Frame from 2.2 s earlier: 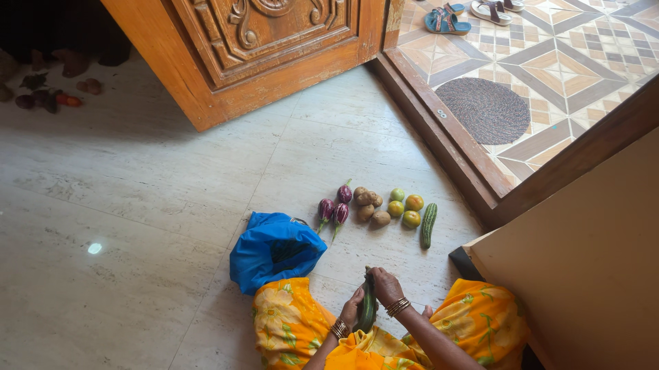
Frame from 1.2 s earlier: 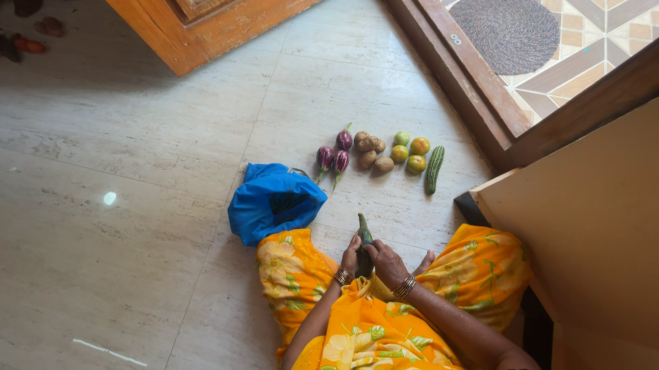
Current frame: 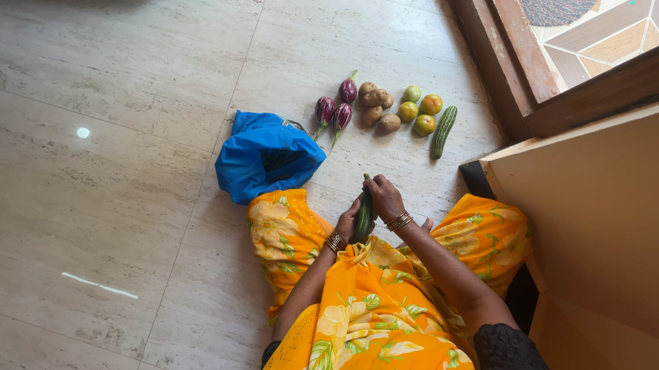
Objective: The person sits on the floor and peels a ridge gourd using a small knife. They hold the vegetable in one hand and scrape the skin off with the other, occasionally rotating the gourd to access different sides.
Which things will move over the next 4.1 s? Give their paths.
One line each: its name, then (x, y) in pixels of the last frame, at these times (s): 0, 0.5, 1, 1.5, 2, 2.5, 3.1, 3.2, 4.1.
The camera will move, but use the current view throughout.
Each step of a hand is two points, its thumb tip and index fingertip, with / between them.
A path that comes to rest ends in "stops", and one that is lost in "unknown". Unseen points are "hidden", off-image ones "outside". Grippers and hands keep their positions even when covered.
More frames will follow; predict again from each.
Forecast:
dark green ridge gourd: (364, 209) (362, 209) (349, 205) (366, 213) (370, 214) (365, 210) (350, 205) (351, 206) (369, 214)
left hand: (356, 199)/(370, 195) (354, 197)/(365, 192) (337, 194)/(355, 196) (359, 202)/(371, 196) (365, 204)/(375, 197) (359, 199)/(368, 191) (337, 194)/(354, 196) (339, 194)/(356, 197) (362, 202)/(375, 196)
right hand: (371, 191)/(367, 183) (369, 206)/(365, 199) (364, 245)/(355, 233) (376, 214)/(369, 206) (378, 192)/(374, 185) (377, 203)/(370, 197) (364, 245)/(355, 235) (365, 245)/(356, 236) (380, 189)/(375, 181)

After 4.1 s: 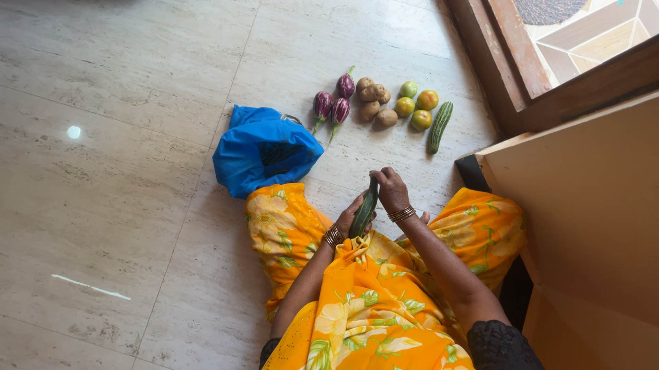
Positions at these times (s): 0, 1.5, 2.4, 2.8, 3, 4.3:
dark green ridge gourd: (367, 208) (366, 208) (367, 208) (367, 209) (365, 208) (354, 199)
left hand: (360, 195)/(373, 190) (359, 197)/(370, 190) (362, 198)/(371, 192) (362, 198)/(371, 192) (360, 196)/(368, 190) (344, 187)/(356, 185)
right hand: (378, 182)/(373, 175) (378, 187)/(373, 178) (378, 185)/(372, 178) (378, 189)/(372, 182) (375, 193)/(369, 186) (363, 229)/(353, 220)

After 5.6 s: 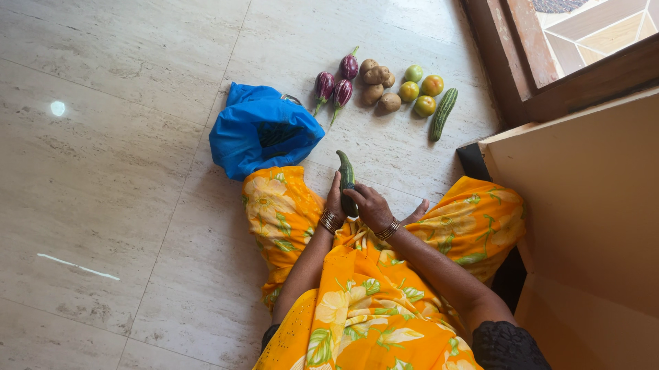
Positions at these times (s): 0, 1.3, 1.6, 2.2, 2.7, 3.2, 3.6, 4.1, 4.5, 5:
small blue-handled knife: (348, 187) hidden hidden hidden hidden (352, 200) hidden hidden hidden hidden
left hand: (335, 171)/(352, 176) (350, 177)/(362, 174) (344, 174)/(356, 176) (339, 170)/(354, 173) (342, 173)/(357, 175) (338, 172)/(352, 170) (343, 173)/(356, 178) stops
right hand: (356, 201)/(346, 190) (368, 161)/(364, 152) (363, 188)/(355, 177) (358, 207)/(348, 190) (359, 200)/(348, 189) (360, 218)/(348, 203) (360, 181)/(354, 170) (358, 217)/(348, 206) (362, 175)/(355, 166) (360, 184)/(352, 174)

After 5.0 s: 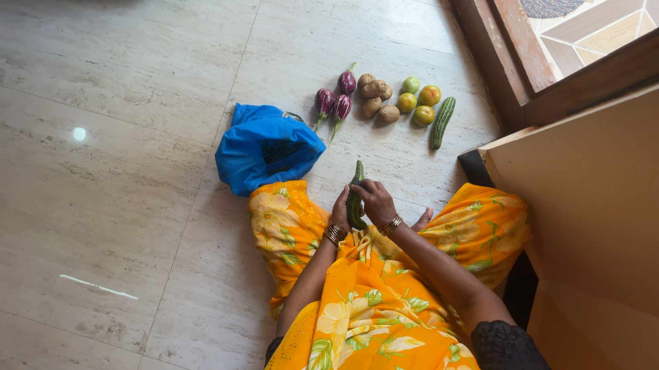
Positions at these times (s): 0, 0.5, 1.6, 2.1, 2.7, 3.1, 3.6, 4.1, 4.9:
left hand: (345, 186)/(357, 184) (353, 189)/(362, 183) (354, 188)/(365, 182) (348, 187)/(364, 188) (341, 185)/(356, 188) (339, 180)/(351, 181) (334, 178)/(349, 172) stops
right hand: (362, 196)/(353, 185) (369, 187)/(363, 178) (380, 172)/(378, 166) (377, 176)/(373, 169) (363, 182)/(356, 176) (358, 188)/(350, 181) (353, 203)/(343, 195) (346, 219)/(338, 212) (349, 218)/(340, 210)

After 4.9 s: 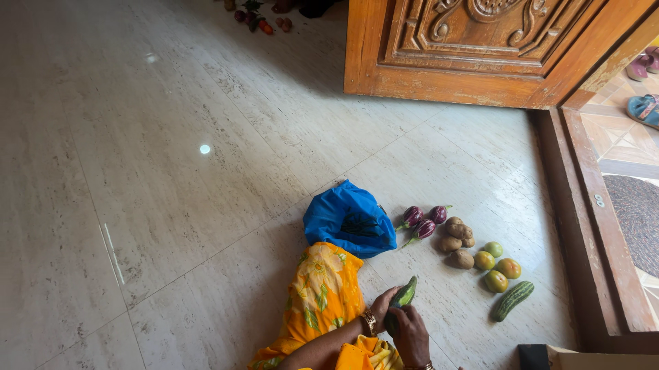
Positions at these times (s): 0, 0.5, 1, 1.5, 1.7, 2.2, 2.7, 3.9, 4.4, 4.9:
right hand: (394, 322)/(391, 309) (413, 305)/(410, 296) (408, 307)/(406, 296) (404, 313)/(400, 301) (410, 306)/(406, 297) (398, 317)/(397, 304) (392, 321)/(391, 310) (409, 313)/(406, 299) (409, 321)/(403, 305) (409, 316)/(407, 305)

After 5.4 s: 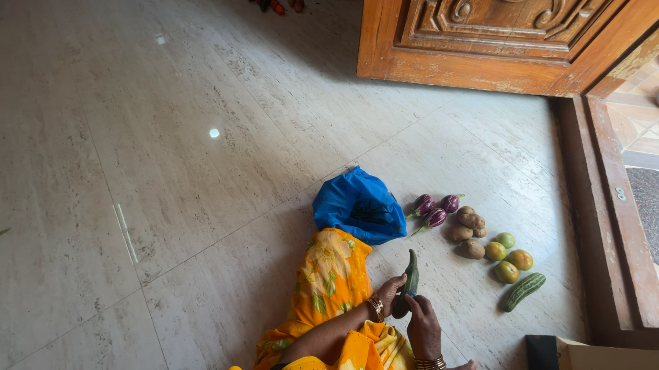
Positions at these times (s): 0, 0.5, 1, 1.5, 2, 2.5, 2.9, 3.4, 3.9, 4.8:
right hand: (415, 310)/(410, 295) (419, 308)/(415, 295) (417, 311)/(409, 295) (420, 310)/(414, 295) (420, 310)/(412, 295) (412, 307)/(405, 293) (400, 310)/(396, 299) (404, 308)/(400, 299) (406, 304)/(402, 297) (416, 297)/(413, 286)

